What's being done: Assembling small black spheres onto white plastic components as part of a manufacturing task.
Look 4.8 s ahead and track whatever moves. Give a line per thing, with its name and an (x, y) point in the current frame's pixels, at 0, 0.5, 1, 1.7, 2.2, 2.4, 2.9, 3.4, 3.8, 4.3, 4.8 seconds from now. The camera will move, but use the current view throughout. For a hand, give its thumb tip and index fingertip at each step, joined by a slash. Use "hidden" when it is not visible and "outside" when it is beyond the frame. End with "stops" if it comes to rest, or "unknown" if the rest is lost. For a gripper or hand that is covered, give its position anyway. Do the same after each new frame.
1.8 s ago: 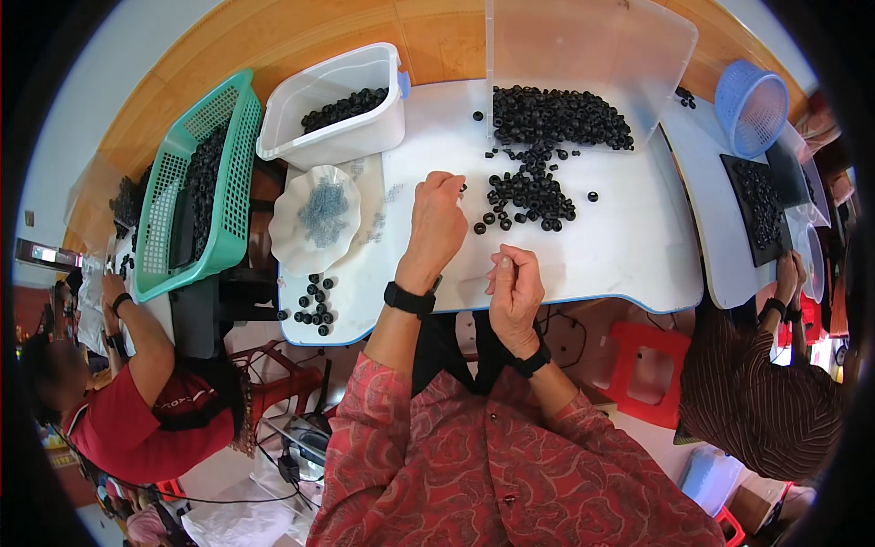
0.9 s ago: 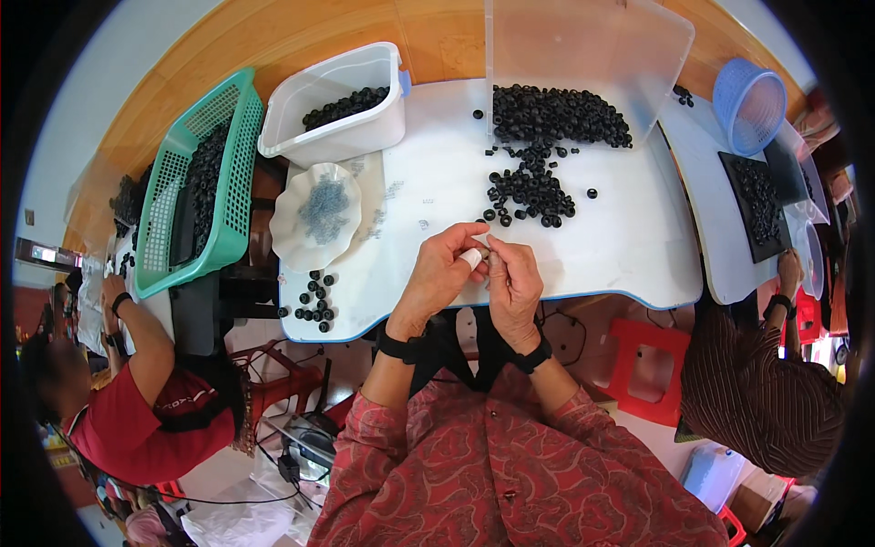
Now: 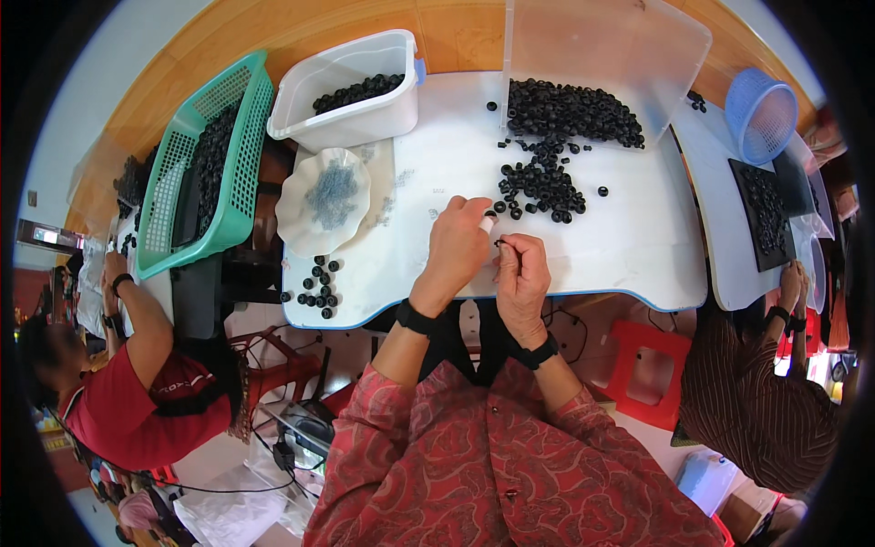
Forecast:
round black plastic wheel: (489, 215) (477, 228) (430, 261) (416, 261) (419, 259) (419, 260) (418, 258) (419, 257) (421, 267) (417, 273) (414, 267)
small black plastic cap: (499, 243) (498, 242) (486, 245) (436, 252) (434, 247) (434, 247) (434, 247) (434, 247) (434, 247) (434, 247) (433, 254)
tiny translucent insert: hidden hidden (430, 214) (430, 214) (430, 214) (434, 214) (431, 240) (410, 263) (410, 271) hidden hidden
left hand: (487, 221)/(487, 203) (476, 236)/(478, 216) (425, 268)/(429, 250) (410, 265)/(417, 248) (413, 263)/(421, 246) (413, 264)/(421, 247) (413, 261)/(419, 243) (412, 262)/(419, 244) (413, 265)/(422, 252) (412, 273)/(423, 258) (407, 267)/(417, 252)
right hand: (505, 247)/(505, 242) (503, 246)/(506, 242) (495, 249)/(497, 242) (453, 249)/(448, 244) (454, 216)/(448, 206) (455, 214)/(448, 207) (446, 240)/(447, 234) (429, 261)/(429, 254) (427, 266)/(429, 260) (449, 272)/(451, 267) (449, 249)/(448, 240)

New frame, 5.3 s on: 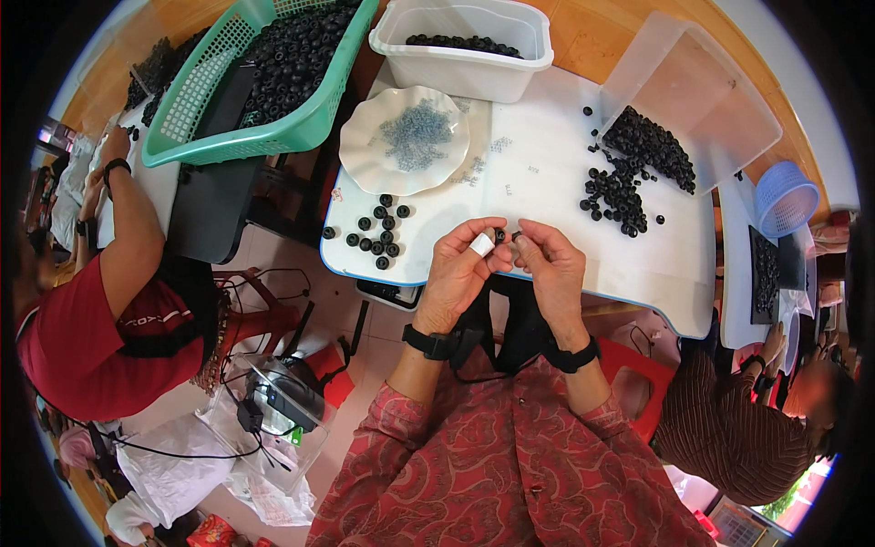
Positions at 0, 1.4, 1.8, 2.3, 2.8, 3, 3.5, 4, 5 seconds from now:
round black plastic wheel: (498, 235) (500, 235) (503, 238) (502, 238) (502, 238) (502, 239) (505, 243) (509, 260) hidden
small black plastic cap: (515, 237) (509, 233) (512, 235) (511, 239) (511, 240) (511, 241) (511, 243) (513, 258) hidden
left hand: (488, 235)/(501, 219) (491, 234)/(502, 220) (493, 236)/(502, 223) (493, 236)/(504, 225) (492, 236)/(505, 225) (493, 238)/(506, 225) (498, 244)/(510, 230) (503, 260)/(513, 248) (450, 260)/(457, 243)
right hand: (521, 239)/(518, 227) (513, 241)/(513, 232) (514, 243)/(517, 232) (518, 246)/(518, 236) (516, 246)/(518, 239) (516, 246)/(517, 240) (516, 250)/(517, 246) (516, 269)/(517, 265) (463, 254)/(464, 250)

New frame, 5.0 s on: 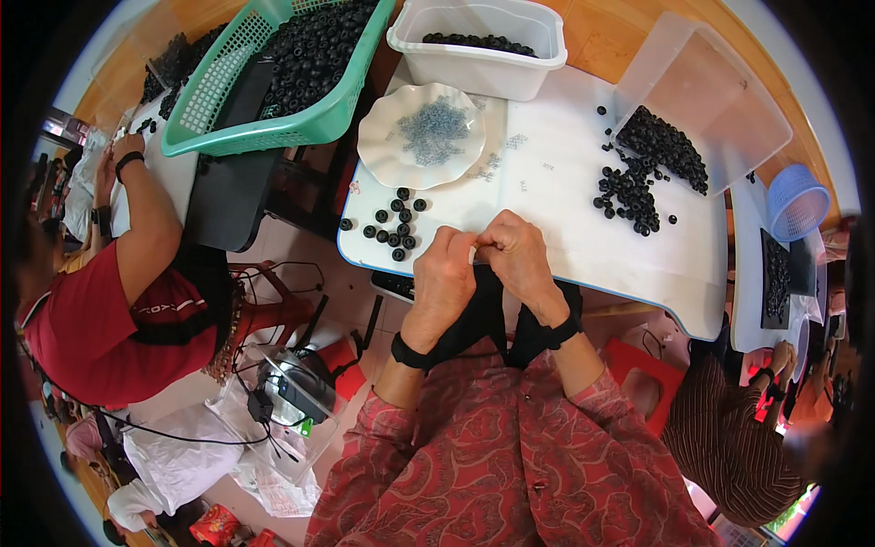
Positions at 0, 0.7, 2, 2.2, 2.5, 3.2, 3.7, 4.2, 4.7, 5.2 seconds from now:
left hand: (465, 254)/(473, 237) (482, 269)/(482, 253) (475, 256)/(467, 241) (476, 254)/(468, 240) (478, 261)/(469, 245) (479, 258)/(467, 243) (481, 263)/(472, 247) (472, 248)/(480, 226) (465, 251)/(478, 226) (459, 243)/(471, 222)
right hand: (478, 249)/(479, 244) (463, 246)/(445, 232) (454, 241)/(438, 248) (452, 241)/(438, 249) (453, 242)/(441, 249) (443, 241)/(434, 247) (450, 242)/(440, 248) (495, 218)/(485, 204) (510, 227)/(507, 219) (509, 229)/(507, 220)

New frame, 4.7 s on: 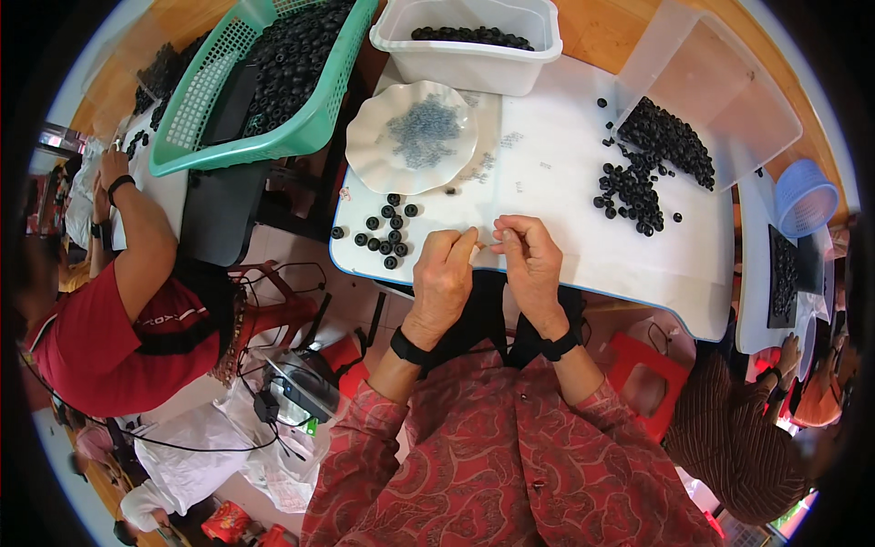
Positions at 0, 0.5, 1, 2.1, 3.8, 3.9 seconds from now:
round black plastic wheel: hidden hidden (448, 233) (454, 261) (511, 264) (511, 263)
tiny translucent insert: (518, 187) (518, 187) (522, 191) (466, 268) hidden hidden
left hand: (460, 255)/(473, 230) (453, 247)/(464, 226) (445, 240)/(451, 222) (444, 262)/(455, 244) (503, 264)/(514, 251) (503, 264)/(515, 251)
right hand: (506, 230)/(502, 221) (505, 232)/(502, 223) (524, 197)/(527, 189) (478, 266)/(481, 263) (603, 211)/(612, 206) (603, 212)/(612, 206)

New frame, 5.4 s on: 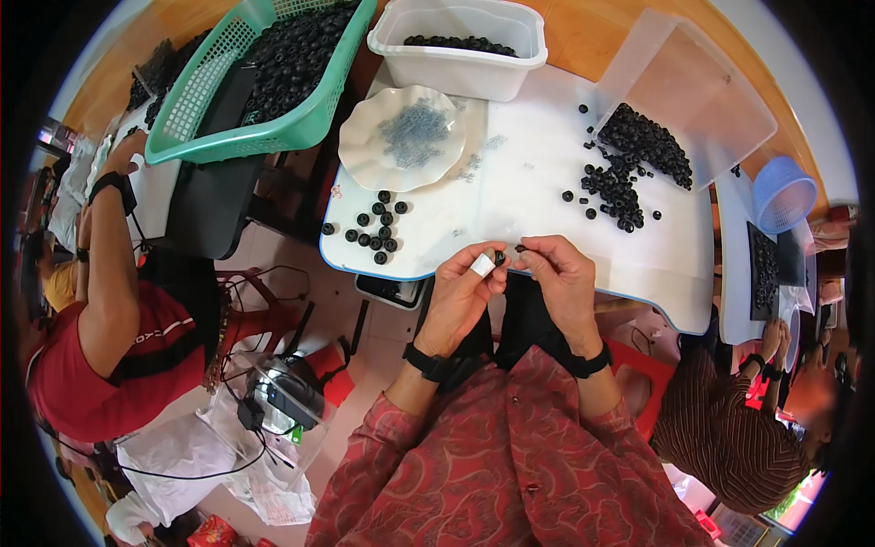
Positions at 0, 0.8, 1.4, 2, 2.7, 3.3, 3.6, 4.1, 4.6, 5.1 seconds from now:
round black plastic wheel: (499, 257) (498, 262) (494, 263) (494, 266) (494, 267) (484, 275) (478, 275) hidden hidden hidden
small black plastic cap: (520, 248) (508, 262) (506, 266) (503, 268) (500, 269) (487, 274) hidden hidden hidden hidden
left hand: (488, 255)/(500, 244) (488, 261)/(499, 247) (481, 263)/(496, 249) (483, 265)/(495, 249) (482, 266)/(495, 250) (476, 274)/(488, 262) (468, 277)/(477, 262) (439, 250)/(441, 239) (439, 255)/(445, 235) (458, 266)/(458, 244)
right hand: (526, 255)/(526, 244) (516, 267)/(515, 259) (513, 272)/(514, 262) (511, 273)/(513, 264) (507, 276)/(509, 266) (494, 282)/(495, 276) (484, 282)/(486, 275) (459, 253)/(456, 249) (456, 250)/(455, 247) (454, 248)/(446, 233)

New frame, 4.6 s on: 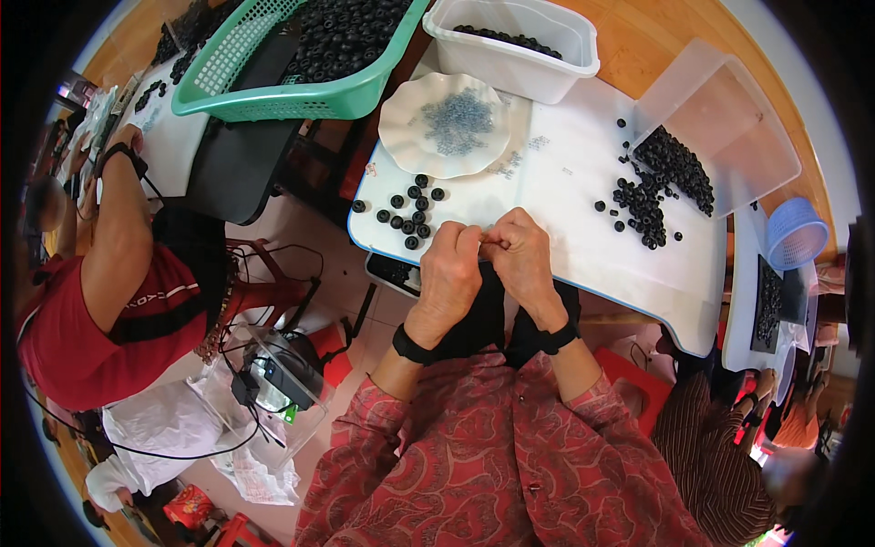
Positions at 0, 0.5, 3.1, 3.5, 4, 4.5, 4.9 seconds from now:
left hand: (468, 247)/(477, 228) (486, 260)/(489, 239) unknown
right hand: (484, 244)/(484, 241) (488, 242)/(482, 226) (464, 238)/(447, 213) (457, 250)/(437, 218) (464, 240)/(444, 216) (464, 236)/(445, 208) (517, 227)/(519, 198)

